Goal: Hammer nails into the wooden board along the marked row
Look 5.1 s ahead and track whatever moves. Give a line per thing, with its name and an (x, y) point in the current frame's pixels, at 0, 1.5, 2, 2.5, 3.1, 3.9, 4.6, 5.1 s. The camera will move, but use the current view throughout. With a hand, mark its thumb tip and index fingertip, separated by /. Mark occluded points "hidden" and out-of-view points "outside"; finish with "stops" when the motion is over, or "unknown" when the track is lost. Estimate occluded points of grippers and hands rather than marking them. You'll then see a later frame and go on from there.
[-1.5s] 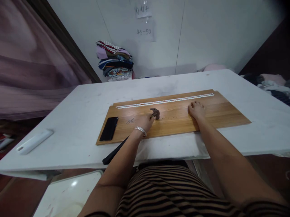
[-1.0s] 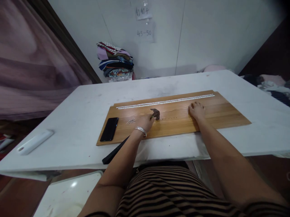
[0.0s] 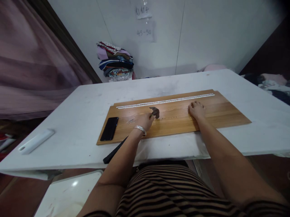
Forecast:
claw hammer with black grip: (155, 112) (156, 113) (154, 105) (158, 94) (162, 109) (161, 114) stops
left hand: (154, 116)/(152, 118) (154, 117)/(153, 120) (152, 105)/(154, 112) (163, 93)/(167, 100) (134, 110)/(137, 112) (136, 111)/(137, 112) (137, 110)/(137, 113) (135, 109)/(137, 113)
right hand: (190, 105)/(189, 107) (191, 105)/(190, 107) (190, 103)/(189, 101) (154, 103)/(156, 102) (165, 117)/(169, 117) (165, 118)/(167, 120) stops

